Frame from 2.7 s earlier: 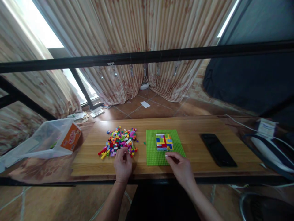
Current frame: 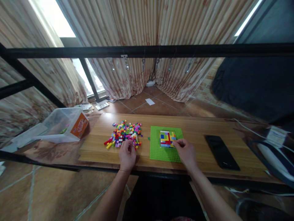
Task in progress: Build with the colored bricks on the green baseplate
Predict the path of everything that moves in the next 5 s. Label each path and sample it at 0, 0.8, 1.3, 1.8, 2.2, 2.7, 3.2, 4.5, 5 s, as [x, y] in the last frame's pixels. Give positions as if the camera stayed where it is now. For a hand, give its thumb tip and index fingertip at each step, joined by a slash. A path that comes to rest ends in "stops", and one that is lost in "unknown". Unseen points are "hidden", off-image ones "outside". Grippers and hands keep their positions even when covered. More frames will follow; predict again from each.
small orange-yellow brick: hidden [139, 146] [141, 147] [143, 151] [179, 146] [176, 143] hidden hidden hidden
small red brick: hidden hidden hidden hidden hidden hidden hidden [158, 154] [164, 158]
left hand: [132, 145]/[133, 143] [131, 146]/[133, 143] [140, 149]/[143, 149] [139, 147]/[138, 154] [139, 147]/[140, 149] [139, 146]/[140, 148] [140, 147]/[140, 148] [162, 158]/[161, 155] [167, 161]/[166, 154]
right hand: [173, 141]/[175, 144] [141, 146]/[138, 143] [143, 149]/[140, 150] [144, 153]/[142, 152] [181, 148]/[179, 147] [177, 144]/[175, 143] [179, 142]/[176, 142] [171, 157]/[166, 153] [174, 164]/[166, 161]

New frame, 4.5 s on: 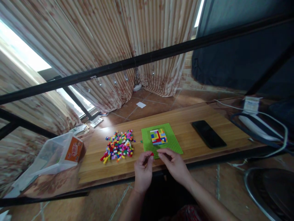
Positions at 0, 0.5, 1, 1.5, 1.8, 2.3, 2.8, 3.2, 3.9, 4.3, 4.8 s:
small red brick: [152, 155] [158, 157] [169, 148] [165, 142] [166, 142] [166, 142] [166, 142] [166, 142] hidden hidden hidden
small dark green brick: [142, 141] [142, 141] [142, 141] [142, 141] [142, 141] [142, 141] [142, 141] [142, 141] [141, 143] [140, 143] [169, 142]
left hand: [153, 157]/[152, 155] [159, 159]/[158, 152] [156, 160]/[157, 154] [143, 158]/[144, 155] [144, 158]/[146, 156] stops
right hand: [160, 154]/[156, 152] [164, 160]/[157, 159] [171, 150]/[167, 148] [167, 141]/[166, 141] [167, 141]/[166, 140] [170, 139]/[169, 136] [167, 138]/[167, 137] [170, 137]/[169, 137] [141, 143]/[139, 143] [143, 144]/[138, 144] [169, 142]/[167, 142]

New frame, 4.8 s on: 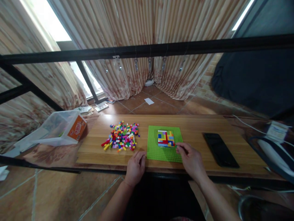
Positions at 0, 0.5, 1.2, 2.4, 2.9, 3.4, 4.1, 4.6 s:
small dark green brick: [176, 146] [169, 141] [169, 142] hidden hidden hidden hidden hidden
small blue brick: hidden hidden hidden hidden [106, 155] [107, 149] [160, 146] [170, 148]
left hand: [145, 157]/[148, 156] [145, 157]/[148, 156] [145, 157]/[149, 156] [143, 159]/[146, 158] [108, 154]/[108, 150] [111, 148]/[111, 149] [161, 149]/[163, 148] [171, 148]/[169, 152]
right hand: [178, 146]/[175, 146] [170, 142]/[168, 142] [169, 142]/[168, 142] [180, 153]/[180, 152] [179, 153]/[179, 152] [178, 152]/[178, 151] [179, 152]/[176, 151] [175, 153]/[171, 149]

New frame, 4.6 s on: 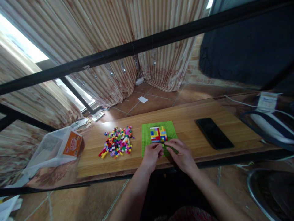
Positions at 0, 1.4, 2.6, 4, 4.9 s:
small blue brick: [163, 144] [162, 137] hidden hidden hidden
long yellow brick: [104, 155] [104, 155] [104, 155] [106, 158] [155, 139]
left hand: [164, 144]/[163, 148] [162, 148]/[164, 140] [131, 162]/[133, 156] [108, 158]/[108, 160] [154, 139]/[157, 140]
right hand: [169, 148]/[164, 144] [164, 137]/[164, 138] [169, 136]/[170, 137] [168, 136]/[168, 138] [168, 135]/[167, 138]

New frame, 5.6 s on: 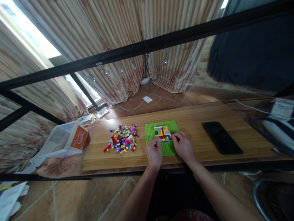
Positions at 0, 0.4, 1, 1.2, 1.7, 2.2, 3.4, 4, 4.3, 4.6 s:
left hand: [160, 140]/[162, 140] [161, 140]/[162, 139] [161, 138]/[162, 139] [161, 137]/[161, 139] [149, 158]/[151, 153] [138, 174]/[140, 168] [102, 150]/[104, 144] stops
right hand: [173, 135]/[172, 140] [173, 135]/[172, 139] [165, 137]/[170, 134] [164, 136]/[168, 135] [168, 137]/[168, 134] [170, 142]/[170, 137] [160, 139]/[159, 135] [121, 136]/[119, 136] [127, 139]/[125, 139] [139, 146]/[137, 146]

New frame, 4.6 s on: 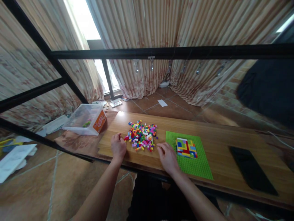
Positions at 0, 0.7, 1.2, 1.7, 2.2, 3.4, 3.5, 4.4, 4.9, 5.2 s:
lime green brick: hidden [142, 138] [161, 150] [181, 150] stops
right hand: [159, 147]/[155, 146] [141, 138]/[140, 136] [162, 152]/[160, 151] [182, 150]/[180, 149] [184, 150]/[181, 148] [192, 145]/[192, 141] [192, 142]/[192, 138] [176, 129]/[172, 127] [195, 121]/[191, 119] [163, 139]/[161, 140]

